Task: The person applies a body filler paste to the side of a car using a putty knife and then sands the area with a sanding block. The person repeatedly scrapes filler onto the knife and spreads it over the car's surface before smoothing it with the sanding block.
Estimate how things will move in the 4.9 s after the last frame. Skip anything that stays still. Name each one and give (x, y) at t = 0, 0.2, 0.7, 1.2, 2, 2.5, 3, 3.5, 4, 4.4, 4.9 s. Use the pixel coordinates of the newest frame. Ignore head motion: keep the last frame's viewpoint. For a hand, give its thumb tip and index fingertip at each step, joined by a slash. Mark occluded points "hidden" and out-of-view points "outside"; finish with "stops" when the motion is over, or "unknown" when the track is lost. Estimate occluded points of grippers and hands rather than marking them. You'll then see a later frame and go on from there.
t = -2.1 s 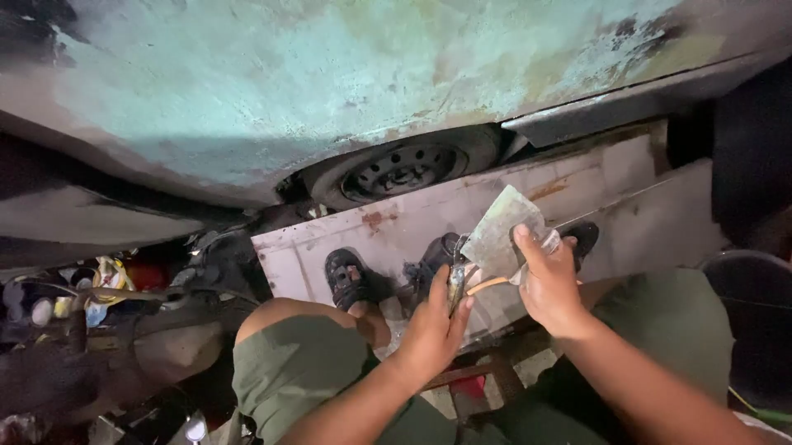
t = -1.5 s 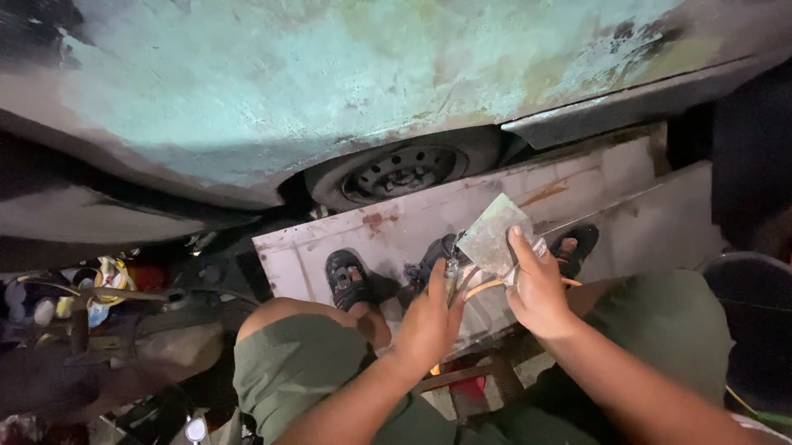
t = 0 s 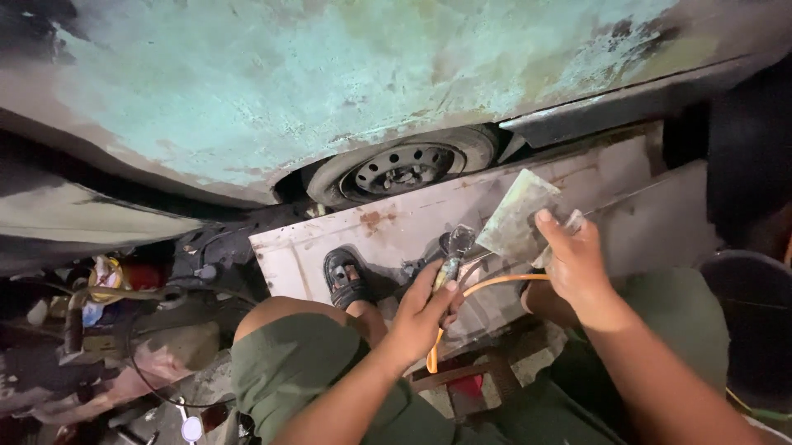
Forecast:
wide metal filler spreader: (526, 221) (530, 219) (521, 222) (504, 230) (492, 237) (497, 233) (510, 228) (547, 208) (519, 224) (514, 223) (490, 240)
narrow putty knife: (454, 260) (456, 261) (452, 262) (444, 262) (445, 262) (448, 261) (450, 261) (434, 250) (439, 257) (443, 261) (438, 272)
left hand: (446, 285)/(449, 263) (448, 285)/(454, 265) (450, 287)/(440, 258) (449, 286)/(447, 259) (446, 284)/(442, 262) (444, 286)/(444, 264) (446, 285)/(451, 263) (430, 271)/(424, 238) (444, 281)/(421, 251) (458, 289)/(432, 260) (453, 288)/(430, 262)
right hand: (542, 213)/(554, 236) (543, 218)/(548, 227) (534, 218)/(552, 242) (519, 231)/(522, 254) (506, 242)/(509, 263) (514, 237)/(520, 268) (526, 235)/(522, 247) (569, 209)/(570, 247) (531, 228)/(531, 248) (530, 233)/(529, 254) (501, 241)/(503, 255)

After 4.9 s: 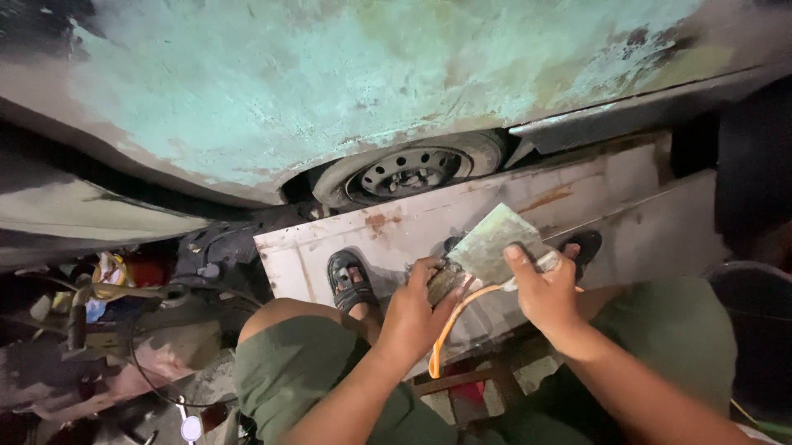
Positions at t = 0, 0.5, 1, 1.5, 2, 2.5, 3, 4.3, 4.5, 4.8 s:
wide metal filler spreader: (497, 245) (499, 240) (533, 233) (516, 239) (531, 230) (519, 234) (530, 225) (515, 230) (504, 238) (502, 242)
narrow putty knife: (445, 277) (445, 273) (442, 264) (444, 270) (441, 270) (447, 270) (453, 259) (453, 266) stops
left hand: (461, 293)/(437, 266) (456, 293)/(437, 265) (444, 285)/(431, 258) (443, 286)/(436, 266) (449, 278)/(431, 258) (449, 281)/(444, 268) (440, 274)/(444, 264) (451, 282)/(446, 266) (448, 280)/(445, 266) (443, 280)/(444, 268)
right hand: (509, 246)/(511, 260) (503, 251)/(506, 265) (548, 241)/(546, 259) (529, 244)/(533, 259) (547, 232)/(541, 243) (537, 232)/(537, 252) (545, 234)/(544, 251) (524, 236)/(527, 264) (521, 251)/(525, 278) (520, 250)/(519, 272)

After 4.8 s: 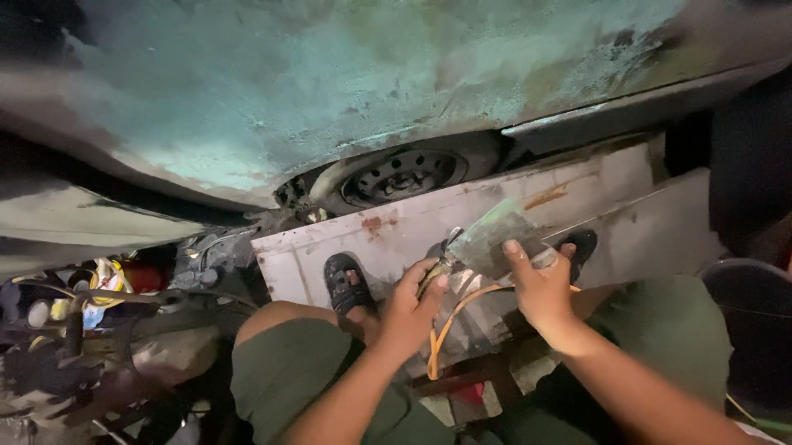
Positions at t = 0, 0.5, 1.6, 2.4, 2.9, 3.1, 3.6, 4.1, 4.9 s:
wide metal filler spreader: (496, 242) (527, 233) (479, 237) (485, 242) (491, 246) (489, 238) (500, 228) (466, 231) outside
narrow putty knife: (441, 267) (445, 254) (436, 262) (437, 266) (391, 246) (415, 253) (449, 249) (377, 251) (361, 174)
left hand: (437, 281)/(438, 269) (429, 269)/(443, 264) (433, 279)/(427, 247) (426, 276)/(436, 277) (384, 267)/(392, 245) (419, 276)/(405, 248) (443, 277)/(433, 243) (368, 254)/(382, 257) (357, 171)/(379, 178)
right hand: (514, 250)/(514, 272) (537, 226)/(530, 225) (488, 237)/(482, 237) (512, 302)/(477, 245) (502, 270)/(488, 244) (496, 242)/(499, 237) (509, 232)/(515, 232) (471, 227)/(484, 247) outside

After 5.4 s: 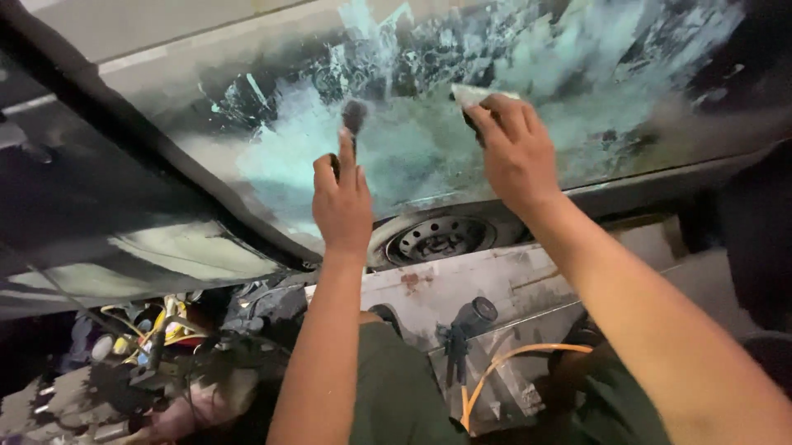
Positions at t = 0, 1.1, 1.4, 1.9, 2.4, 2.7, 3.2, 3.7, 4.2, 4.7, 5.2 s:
wide metal filler spreader: (478, 101) (467, 115) (386, 202) (428, 186) (485, 165) (464, 179) (360, 146) (345, 113) (381, 179) (459, 275) (484, 291)
narrow putty knife: (350, 130) (356, 172) (345, 254) (340, 216) (367, 137) (370, 178) (402, 261) (360, 235) (331, 241) (402, 247) (343, 189)
left hand: (353, 167)/(342, 131) (370, 206)/(344, 174) (351, 251)/(346, 264) (360, 239)/(330, 219) (379, 172)/(362, 140) (385, 211)/(364, 178) (401, 292)/(401, 261) (374, 246)/(353, 226) (344, 248)/(323, 246) (394, 238)/(408, 237) (331, 192)/(345, 201)
right hand: (485, 120)/(475, 107) (449, 150)/(451, 112) (390, 195)/(410, 201) (434, 26)/(432, 17) (490, 177)/(483, 183) (474, 188)/(470, 198) (368, 129)/(373, 137) (384, 144)/(345, 113) (389, 190)/(372, 176) (462, 285)/(463, 279) (489, 300)/(489, 308)

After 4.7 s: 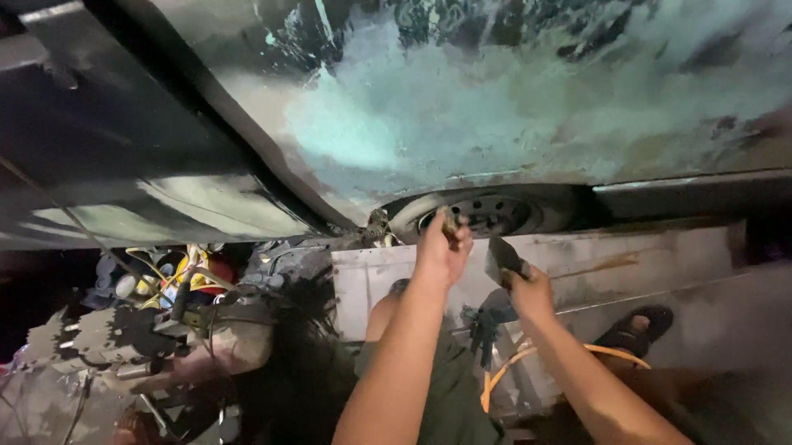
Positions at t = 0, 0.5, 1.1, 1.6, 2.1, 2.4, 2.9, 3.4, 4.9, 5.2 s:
wide metal filler spreader: (505, 261) (531, 281) (441, 191) (448, 100) (437, 171) (455, 225) (524, 304) (533, 307) (492, 225) (499, 236)
narrow putty knife: (449, 225) (405, 154) (358, 243) (403, 226) (403, 228) (394, 228) (445, 208) (426, 203) (433, 199) (432, 195)
left hand: (442, 213)/(457, 214) (390, 156)/(408, 168) (356, 240)/(381, 250) (399, 232)/(416, 244) (397, 226)/(423, 238) (384, 225)/(411, 239) (435, 210)/(453, 216) (431, 212)/(430, 210) (427, 210)/(428, 206) (424, 206)/(429, 204)
right hand: (508, 272)/(509, 266) (537, 292)/(534, 300) (436, 180)/(459, 200) (454, 116)/(457, 125) (444, 198)/(435, 167) (452, 244)/(443, 221) (530, 323)/(524, 307) (542, 324)/(536, 312) (490, 231)/(499, 234) (499, 246)/(506, 248)

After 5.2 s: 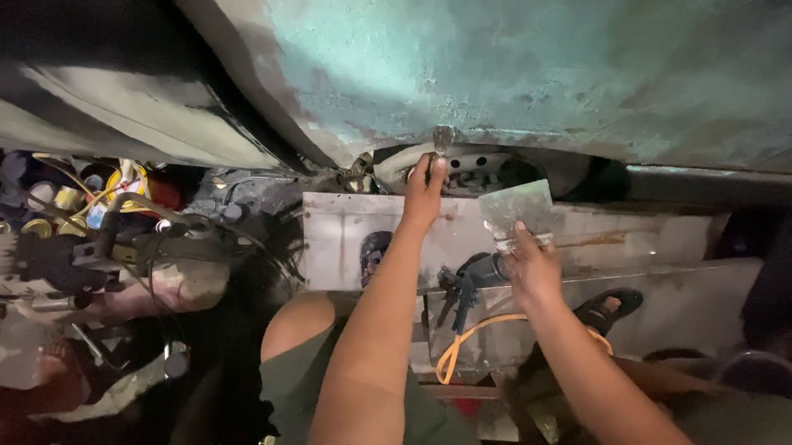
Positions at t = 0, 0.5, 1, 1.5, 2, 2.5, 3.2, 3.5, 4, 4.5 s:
wide metal filler spreader: (517, 214) (517, 227) (519, 235) (520, 243) (522, 248) (530, 257) (565, 280) (589, 270) (610, 316) (604, 312)
narrow putty knife: (441, 148) (443, 144) (446, 137) (446, 132) (449, 126) (452, 121) (550, 120) (550, 182) (550, 288) (528, 297)
left hand: (429, 162)/(434, 158) (443, 156)/(429, 152) (442, 154)/(452, 157) (442, 149)/(452, 155) (447, 145)/(457, 159) (451, 144)/(456, 141) (544, 159)/(537, 160) (534, 220)/(538, 228) (541, 318)/(537, 308) (495, 320)/(521, 286)
right hand: (517, 227)/(520, 227) (516, 235)/(520, 233) (518, 249)/(523, 247) (522, 255)/(528, 255) (526, 262)/(528, 260) (532, 263)/(535, 265) (567, 290)/(561, 285) (597, 283)/(594, 279) (644, 338)/(611, 309) (632, 326)/(612, 311)

